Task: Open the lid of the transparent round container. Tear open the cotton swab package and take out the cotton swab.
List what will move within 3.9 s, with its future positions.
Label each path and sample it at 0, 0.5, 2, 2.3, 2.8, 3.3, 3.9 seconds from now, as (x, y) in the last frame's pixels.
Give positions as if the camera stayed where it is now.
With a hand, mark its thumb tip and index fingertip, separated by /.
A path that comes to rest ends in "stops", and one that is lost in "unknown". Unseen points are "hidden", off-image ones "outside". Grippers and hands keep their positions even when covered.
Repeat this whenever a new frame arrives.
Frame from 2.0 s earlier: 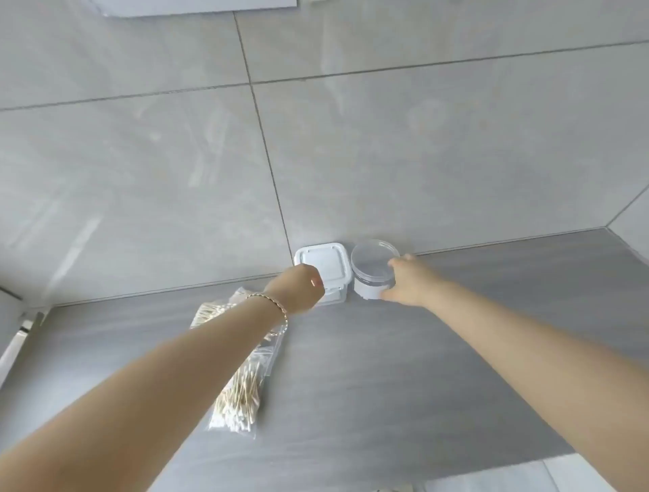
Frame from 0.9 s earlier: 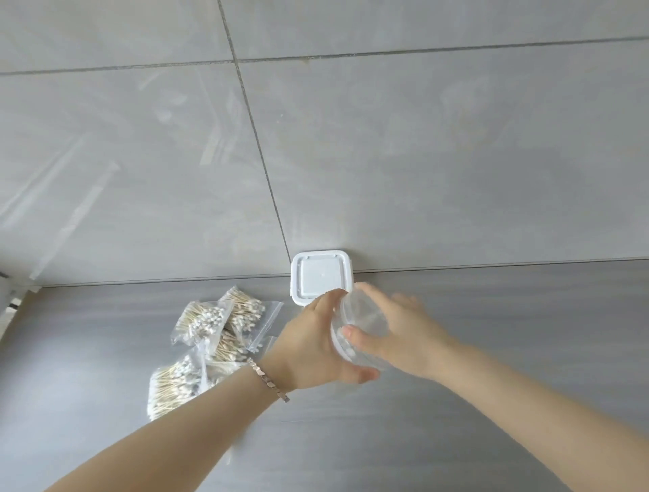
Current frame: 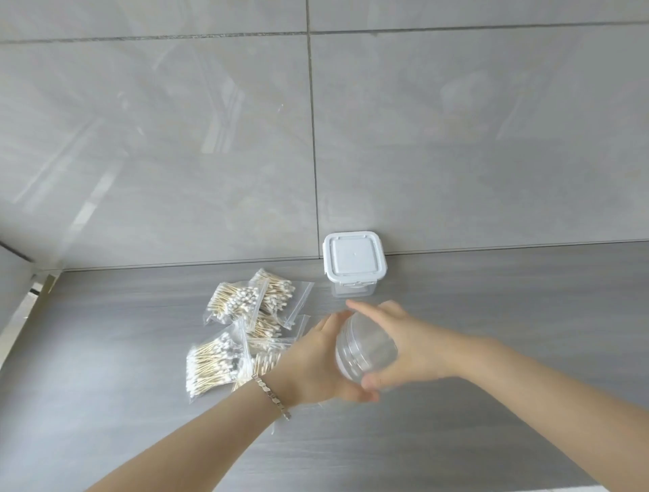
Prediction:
transparent round container: (355, 354) (394, 342) (414, 364) stops
transparent round lid: (369, 345) (449, 326) hidden hidden (461, 308) stops
clear cotton swab bag: (215, 363) (215, 363) (360, 325) (376, 332) (369, 330) (369, 337) (354, 316)
left hand: (379, 395)/(357, 304) (410, 385)/(373, 314) (379, 290)/(391, 306) (388, 289)/(389, 320) (371, 309)/(375, 332) (371, 309)/(373, 341) (383, 365)/(346, 275)
right hand: (357, 385)/(343, 298) (425, 344)/(459, 310) (364, 310)/(360, 296) (374, 304)/(365, 310) (369, 314)/(365, 324) (369, 320)/(370, 334) (385, 290)/(387, 297)

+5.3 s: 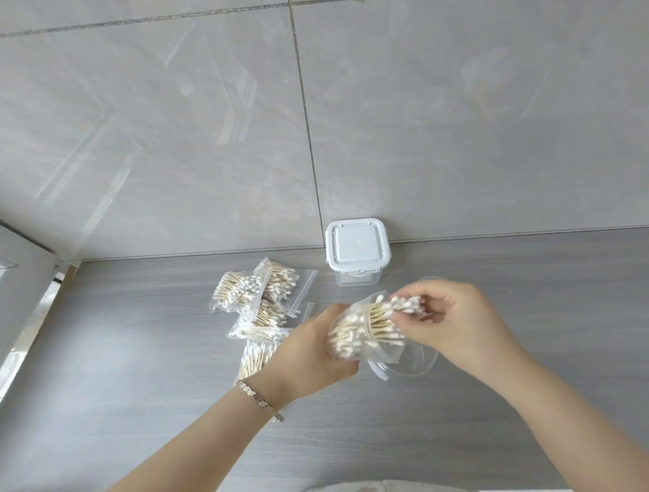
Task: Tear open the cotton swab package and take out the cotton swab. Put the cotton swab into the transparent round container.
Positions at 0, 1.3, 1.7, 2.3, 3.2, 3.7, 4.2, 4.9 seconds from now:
clear cotton swab bag: (360, 333) (369, 362) (370, 364) (334, 392) stops
bunch of cotton swabs: (390, 317) (414, 299) (419, 305) (423, 301) (403, 306) (426, 274) (395, 295) (380, 469)
left hand: (360, 361)/(364, 321) (370, 384)/(372, 364) (364, 387)/(370, 367) (365, 363)/(340, 301) (379, 316)/(374, 309) (349, 280)/(393, 291) (352, 272)/(405, 273) (370, 402)/(399, 397)
right hand: (385, 319)/(387, 306) (393, 275)/(397, 279) (395, 279)/(414, 288) (411, 268)/(426, 280) (364, 291)/(376, 303) (391, 246)/(400, 262) (349, 283)/(368, 268) (342, 482)/(347, 462)

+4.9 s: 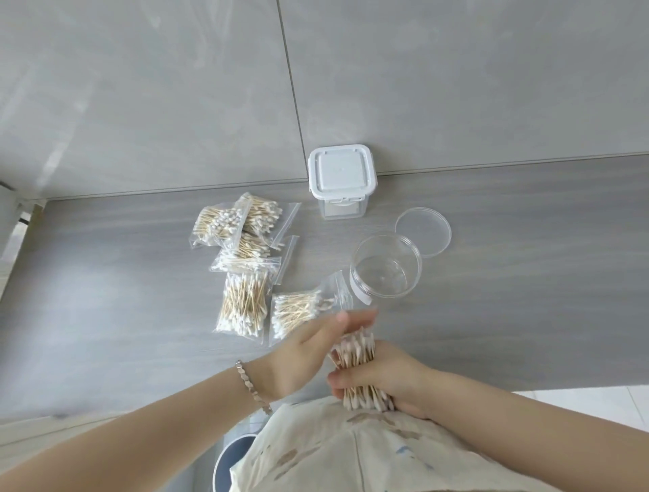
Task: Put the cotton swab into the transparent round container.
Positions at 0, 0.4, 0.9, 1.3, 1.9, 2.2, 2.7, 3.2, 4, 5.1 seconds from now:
clear cotton swab bag: (307, 307) (307, 307) (307, 307) (307, 307) (325, 284) (331, 265) (339, 268) (340, 279) (352, 256) (372, 262)
bunch of cotton swabs: (360, 372) (366, 353) (380, 256) (377, 261) (382, 272) stops
bunch of cotton swabs: hidden hidden hidden hidden hidden hidden hidden (348, 283) (391, 243) (422, 239)
left hand: (350, 313)/(380, 312) (360, 290)/(389, 289) (364, 257)/(358, 251) (374, 261)/(360, 241) (330, 305)/(330, 268) (325, 300)/(327, 258) (326, 297)/(338, 269) (342, 311)/(345, 245) (367, 280)/(379, 270) (388, 289)/(385, 278)
right hand: (324, 387)/(329, 370) (326, 366)/(334, 360) (366, 286)/(375, 279) (367, 278)/(379, 281) (352, 281)/(341, 292) (325, 292)/(316, 256) (338, 283)/(332, 261) (326, 300)/(330, 272) (374, 254)/(368, 227) (391, 222)/(392, 243)

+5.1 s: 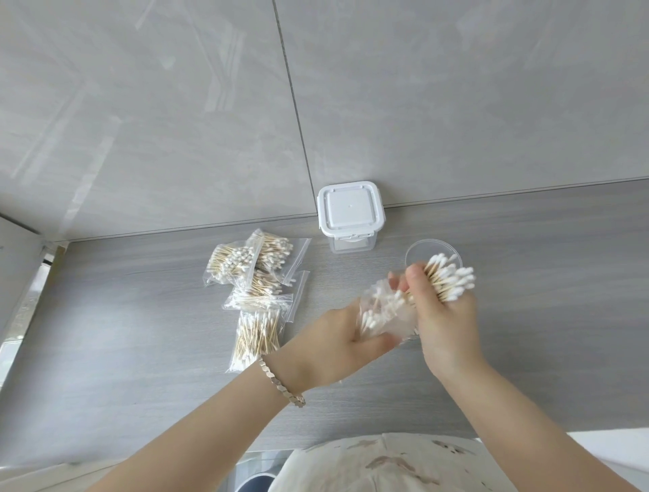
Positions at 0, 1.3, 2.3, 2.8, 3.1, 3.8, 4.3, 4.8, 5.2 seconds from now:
clear cotton swab bag: (385, 311) (304, 354) (304, 354) (304, 354) (304, 354) (304, 354) (304, 354) (304, 354) (336, 329)
bunch of cotton swabs: (434, 283) (430, 277) (410, 281) (412, 264) (398, 291) (395, 397) (397, 315) (391, 313) hidden
left hand: (403, 333)/(398, 320) (424, 302)/(416, 311) (389, 289)/(395, 296) (358, 268)/(402, 269) (355, 262)/(408, 268) (374, 334)/(406, 341) (380, 304)/(374, 315) (362, 354)/(338, 291) (336, 336)/(340, 314)
right hand: (401, 266)/(404, 287) (410, 247)/(413, 257) (371, 266)/(389, 287) (383, 236)/(386, 260) (357, 271)/(370, 272) (351, 382)/(363, 386) (404, 298)/(403, 297) (406, 295)/(402, 305) (390, 330)/(378, 332)

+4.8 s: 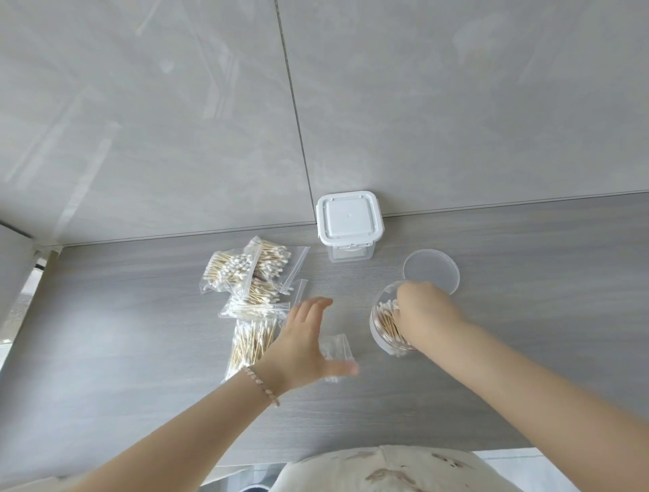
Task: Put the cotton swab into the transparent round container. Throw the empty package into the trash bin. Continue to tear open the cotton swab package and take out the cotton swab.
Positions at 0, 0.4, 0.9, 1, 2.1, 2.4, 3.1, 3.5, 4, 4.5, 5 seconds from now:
clear cotton swab bag: (336, 355) (337, 340) (343, 338) (349, 331) (288, 307) (307, 308) (278, 313) outside outside hidden hidden
clear cotton swab bag: (251, 344) (251, 344) (251, 344) (251, 344) (251, 344) (251, 344) (251, 344) (251, 344) (251, 344) (251, 344) (220, 387)
small bunch of cotton swabs: hidden hidden hidden hidden (417, 303) (395, 321) hidden hidden hidden hidden hidden
left hand: (360, 365)/(336, 301) (334, 346)/(339, 324) (351, 373)/(364, 321) (339, 359)/(344, 342) (276, 324)/(282, 338) (312, 324)/(333, 338) (289, 336)/(294, 340) outside outside outside (269, 349)/(220, 331)
right hand: (405, 306)/(400, 316) (388, 341)/(377, 343) (352, 354)/(327, 321) (363, 339)/(349, 304) (406, 306)/(412, 305) (389, 330)/(381, 320) (338, 308)/(324, 299) (193, 481)/(188, 477) outside outside (312, 344)/(303, 344)

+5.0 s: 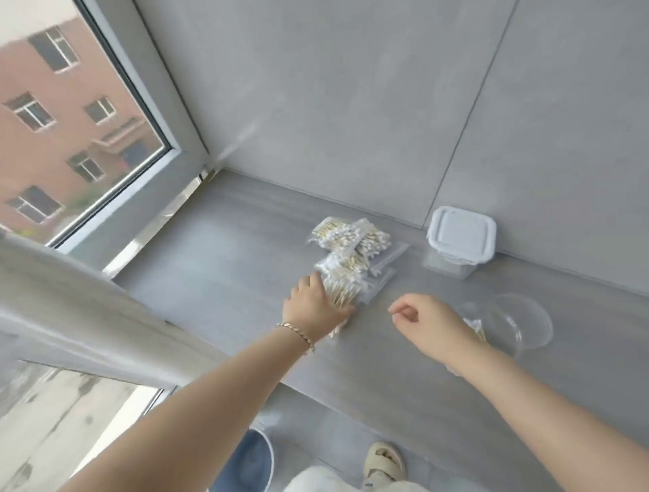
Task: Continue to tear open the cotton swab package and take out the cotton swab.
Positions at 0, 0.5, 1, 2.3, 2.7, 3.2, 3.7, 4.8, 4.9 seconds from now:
clear cotton swab bag: (340, 295) (398, 269) (461, 258) (472, 286) (468, 275) (456, 268) (445, 304) (446, 298) (447, 297)
bunch of cotton swabs: hidden hidden hidden hidden hidden hidden (449, 297) (505, 289) (506, 290)
left hand: (353, 304)/(319, 273) (396, 287)/(397, 249) (454, 270)/(472, 218) (480, 270)/(477, 290) (457, 261)/(441, 267) (462, 295)/(463, 250) (465, 331)/(476, 268) (470, 316)/(480, 282) (471, 312)/(478, 282)
right hand: (396, 314)/(387, 312) (422, 266)/(421, 264) (476, 240)/(478, 238) (476, 274)/(479, 270) (505, 264)/(500, 268) (510, 258)/(499, 254) (429, 297)/(437, 283) (462, 278)/(479, 255) (469, 272)/(477, 272)

